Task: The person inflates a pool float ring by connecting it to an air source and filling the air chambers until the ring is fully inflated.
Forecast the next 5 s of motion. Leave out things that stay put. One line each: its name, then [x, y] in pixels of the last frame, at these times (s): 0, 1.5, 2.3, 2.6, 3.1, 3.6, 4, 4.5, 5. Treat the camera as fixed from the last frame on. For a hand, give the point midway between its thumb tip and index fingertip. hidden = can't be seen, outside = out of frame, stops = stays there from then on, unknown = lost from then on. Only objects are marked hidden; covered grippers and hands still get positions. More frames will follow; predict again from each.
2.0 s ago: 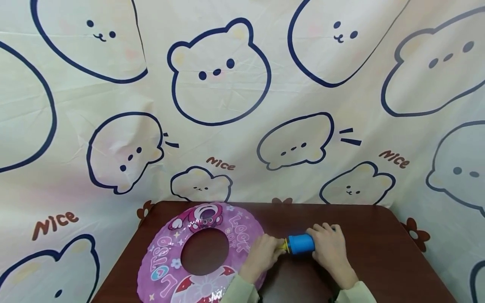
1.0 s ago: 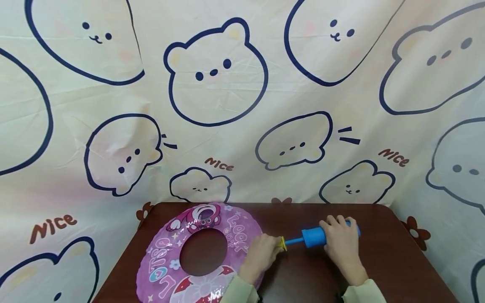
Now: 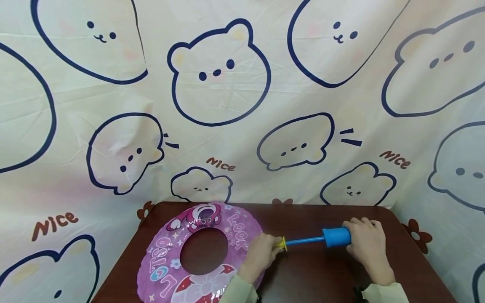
blue hand air pump with yellow nozzle: [333, 237] [327, 238] [305, 242] [325, 238] [314, 240] [301, 243] [328, 237] [334, 235] [308, 239]
right hand: [340, 235] [335, 236] [311, 240] [332, 236] [320, 237] [309, 240] [337, 235] [342, 233] [314, 236]

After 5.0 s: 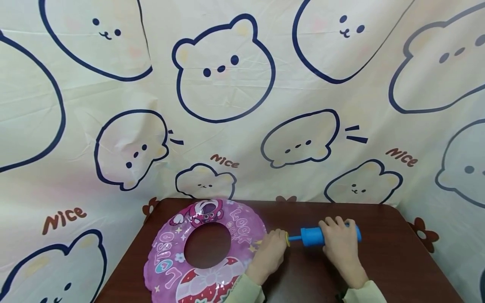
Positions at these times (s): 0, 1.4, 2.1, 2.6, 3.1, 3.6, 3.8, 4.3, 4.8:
blue hand air pump with yellow nozzle: [311, 237] [307, 236] [325, 234] [320, 233] [302, 240] [327, 234] [337, 234] [310, 238] [308, 238]
right hand: [317, 233] [315, 232] [335, 231] [329, 231] [309, 238] [337, 232] [345, 231] [318, 236] [316, 236]

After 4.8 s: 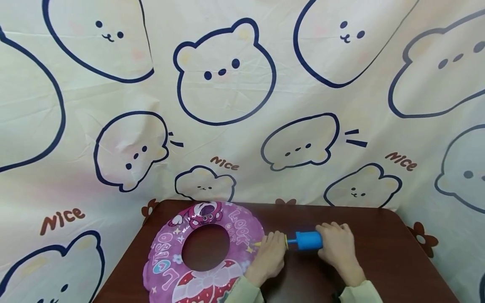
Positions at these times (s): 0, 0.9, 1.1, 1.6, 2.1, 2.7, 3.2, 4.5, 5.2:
blue hand air pump with yellow nozzle: [307, 241] [315, 237] [303, 240] [316, 239] [334, 236] [304, 242] [322, 239] [320, 236] [314, 238]
right hand: [315, 239] [322, 233] [310, 236] [324, 237] [342, 235] [309, 239] [329, 238] [329, 233] [320, 236]

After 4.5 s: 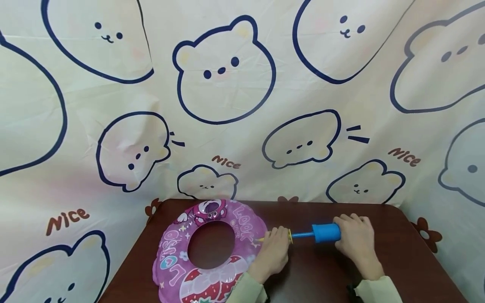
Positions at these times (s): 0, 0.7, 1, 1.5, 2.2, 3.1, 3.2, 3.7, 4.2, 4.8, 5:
blue hand air pump with yellow nozzle: [322, 233] [316, 235] [303, 238] [332, 231] [307, 237] [335, 231] [329, 232] [304, 237] [331, 231] [313, 234] [305, 237]
right hand: [331, 230] [323, 233] [310, 234] [342, 230] [314, 234] [342, 229] [337, 230] [311, 235] [340, 230] [321, 231] [312, 233]

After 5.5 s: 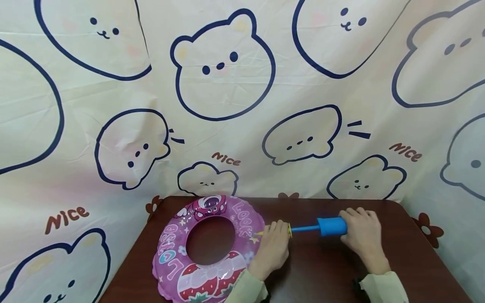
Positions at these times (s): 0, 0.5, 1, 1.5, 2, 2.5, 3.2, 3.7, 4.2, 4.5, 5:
blue hand air pump with yellow nozzle: [327, 226] [320, 228] [304, 232] [334, 228] [311, 230] [314, 230] [326, 227] [304, 234] [326, 227] [339, 226] [316, 229]
right hand: [336, 224] [328, 226] [313, 230] [342, 225] [318, 228] [322, 227] [335, 224] [312, 230] [335, 224] [346, 223] [324, 227]

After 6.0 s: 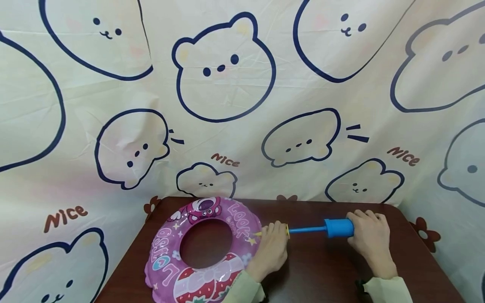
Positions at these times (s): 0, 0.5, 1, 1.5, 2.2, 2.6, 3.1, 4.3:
blue hand air pump with yellow nozzle: [334, 228] [308, 232] [313, 229] [331, 226] [301, 232] [318, 227] [335, 226] [324, 226]
right hand: [342, 225] [315, 230] [322, 227] [339, 223] [309, 231] [328, 225] [344, 223] [333, 225]

